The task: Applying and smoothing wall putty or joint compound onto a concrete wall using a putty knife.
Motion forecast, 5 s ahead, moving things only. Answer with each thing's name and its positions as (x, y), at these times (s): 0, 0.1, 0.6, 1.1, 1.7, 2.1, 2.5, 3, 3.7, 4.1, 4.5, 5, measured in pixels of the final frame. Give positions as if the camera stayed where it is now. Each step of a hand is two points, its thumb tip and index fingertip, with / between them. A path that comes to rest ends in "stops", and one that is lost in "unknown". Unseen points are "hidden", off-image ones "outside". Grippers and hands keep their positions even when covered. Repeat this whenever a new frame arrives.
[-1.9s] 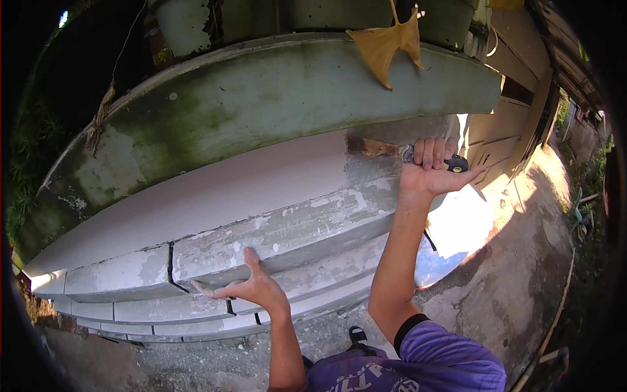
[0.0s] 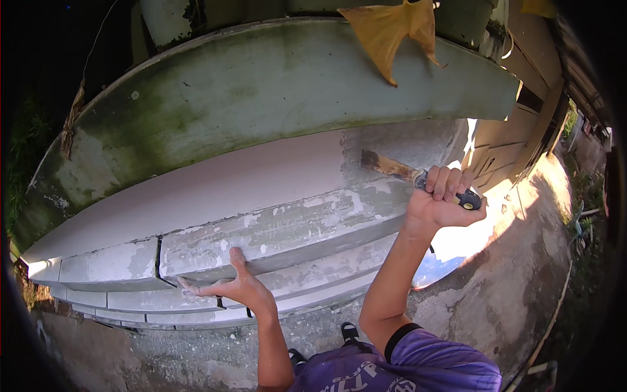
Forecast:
putty knife with black and yellow handle: (419, 178) (405, 181) (406, 173) (437, 180) (434, 177) (407, 179) (437, 180) (425, 170) (396, 165) (386, 171) (402, 171) (396, 182)
right hand: (483, 192)/(451, 189) (486, 194)/(453, 192) (490, 184)/(461, 185) (499, 193)/(471, 193) (494, 190)/(466, 191) (479, 178)/(450, 183) (498, 183)/(464, 185) (506, 166)/(467, 174) (505, 156)/(460, 169) (476, 144)/(424, 162) (479, 157)/(411, 179) (430, 175)/(386, 191)

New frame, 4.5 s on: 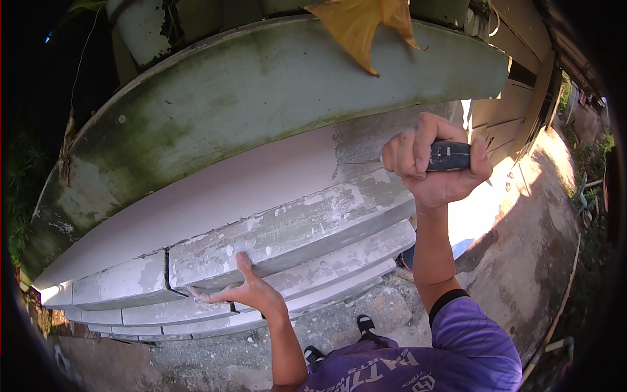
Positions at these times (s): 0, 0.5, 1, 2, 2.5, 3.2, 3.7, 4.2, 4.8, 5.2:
putty knife with black and yellow handle: (394, 160) (390, 171) (392, 212) (340, 256) (465, 209) (428, 293) (339, 241) (489, 255) (404, 331) (412, 336)
folded dusty sandpaper: (198, 294) (197, 294) (198, 295) (201, 291) (221, 341) (221, 335) (237, 331) (239, 327) (190, 307) (234, 216)
left hand: (238, 254)/(202, 289) (236, 257)/(204, 289) (232, 258)/(191, 285) (238, 250)/(199, 279) (256, 335)/(222, 337) (248, 349)/(237, 341) (266, 343)/(255, 336) (267, 341)/(257, 333) (252, 317)/(229, 298) (310, 234)/(263, 216)
right hand: (471, 137)/(405, 166) (422, 160)/(381, 180) (408, 232)/(409, 215) (348, 275)/(339, 266) (465, 239)/(464, 223) (426, 310)/(435, 301) (364, 272)/(348, 264) (483, 267)/(490, 255) (406, 337)/(411, 333) (415, 342)/(420, 336)

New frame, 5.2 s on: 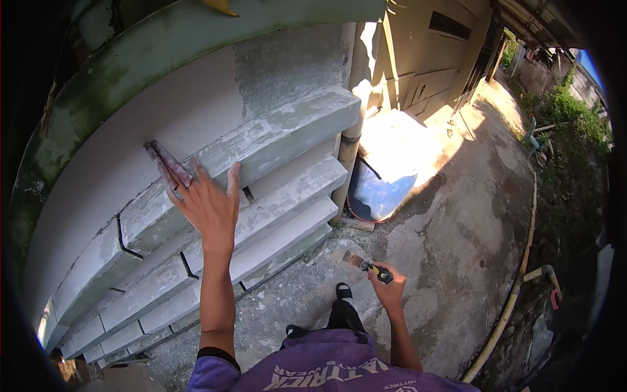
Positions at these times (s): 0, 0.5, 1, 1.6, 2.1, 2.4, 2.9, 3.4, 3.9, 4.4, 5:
putty knife with black and yellow handle: (366, 267) (411, 246) (431, 233) (406, 191) (352, 190) (348, 189) (293, 94) (281, 82) (277, 84) (262, 80) (272, 79)
folded dusty sandpaper: (168, 165) (272, 107) (391, 135) (260, 303) (243, 345) (229, 333) (228, 309) (221, 294) (209, 304) (211, 267) (215, 256)
left hand: (233, 167)/(193, 162) (339, 129)/(291, 112) (414, 168)/(397, 152) (288, 311)/(279, 304) (265, 343)/(254, 340) (249, 337)/(241, 332) (249, 312)/(240, 306) (244, 299)/(236, 293) (227, 312)/(224, 308) (227, 280)/(227, 274) (237, 263)/(229, 247)
right hand: (371, 272)/(375, 265) (415, 250)/(418, 245) (436, 237)/(439, 233) (409, 205)/(411, 202) (358, 199)/(364, 192) (356, 206)/(369, 192) (316, 88)/(340, 57) (291, 79)/(324, 42) (265, 90)/(298, 45) (261, 79)/(297, 38) (265, 84)/(301, 43)

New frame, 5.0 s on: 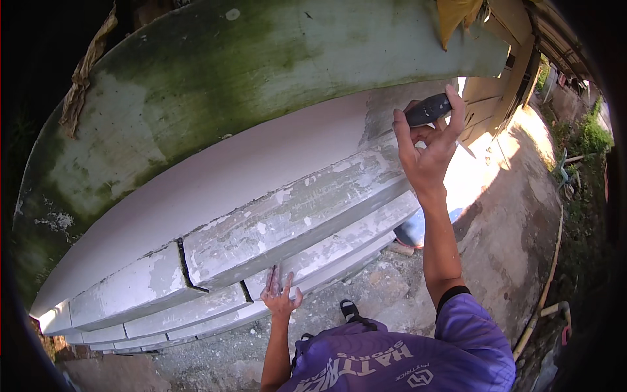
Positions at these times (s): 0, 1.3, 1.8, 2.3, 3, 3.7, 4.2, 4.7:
putty knife with black and yellow handle: (409, 118) (415, 122) (431, 117) (435, 107) (422, 121) (432, 125) (411, 152) (404, 136)
right hand: (397, 119)/(449, 89) (403, 117)/(454, 97) (424, 105)/(487, 99) (436, 95)/(495, 93) (414, 109)/(468, 96) (455, 122)/(494, 139) (416, 178)/(433, 168) (404, 162)/(411, 133)

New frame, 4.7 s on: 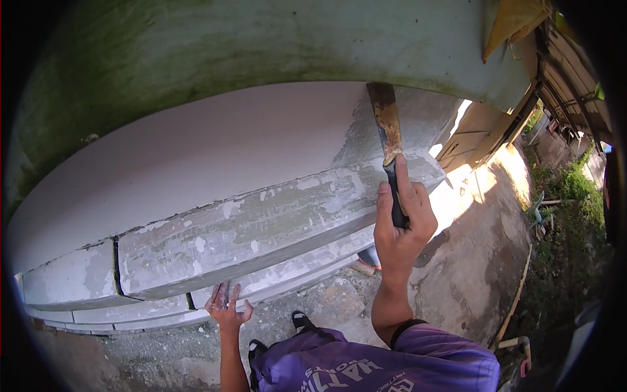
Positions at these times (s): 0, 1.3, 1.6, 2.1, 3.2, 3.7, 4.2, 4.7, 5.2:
putty knife with black and yellow handle: (393, 160) (398, 124) (392, 146) (395, 126) (381, 349) (426, 357) (462, 365) (441, 358) (384, 369)
folded dusty sandpaper: (220, 296) (222, 291) (223, 292) (220, 290) (228, 303) (252, 190) (414, 148) (287, 348) (217, 389)
left hand: (245, 300)/(238, 285) (245, 298)/(238, 283) (245, 299)/(239, 284) (242, 296)/(237, 282) (258, 326)/(248, 307) (335, 227)/(291, 191) (447, 200)/(424, 165) (310, 362)/(302, 355) outside/(233, 391)
right hand: (387, 190)/(402, 158) (385, 159)/(404, 129) (384, 170)/(401, 140) (386, 152)/(407, 120) (374, 361)/(389, 347) (423, 366)/(432, 354) (457, 373)/(467, 361) (440, 365)/(447, 352) (387, 379)/(387, 366)

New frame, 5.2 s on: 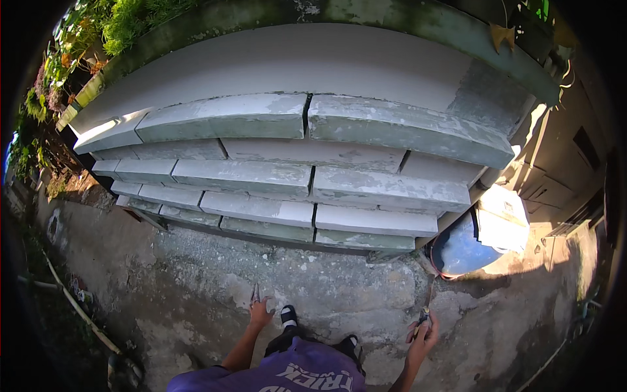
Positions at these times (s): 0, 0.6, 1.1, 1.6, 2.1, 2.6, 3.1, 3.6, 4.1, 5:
putty knife with black and yellow handle: (426, 311) (366, 292) (482, 209) (484, 127) (490, 159) (482, 209) (491, 143) (479, 122) (494, 167) (486, 157)
folded dusty sandpaper: (256, 294) (246, 254) (266, 235) (272, 245) (303, 230) (325, 242) (313, 251) (326, 252) (335, 261) (333, 267)
left hand: (273, 314)/(269, 303) (255, 275)/(254, 260) (280, 254)/(276, 241) (293, 256)/(286, 245) (321, 247)/(318, 234) (336, 262)/(335, 250) (330, 265)/(328, 253) (346, 263)/(342, 252) (352, 274)/(350, 262) (349, 279)/(346, 268)
right hand: (424, 322)/(428, 311) (363, 299)/(364, 292) (483, 220)/(489, 212) (489, 135)/(494, 126) (491, 169)/(498, 162) (485, 219)/(492, 213) (495, 154)/(501, 146) (484, 128)/(488, 123) (498, 175)/(502, 169) (489, 167)/(495, 163)

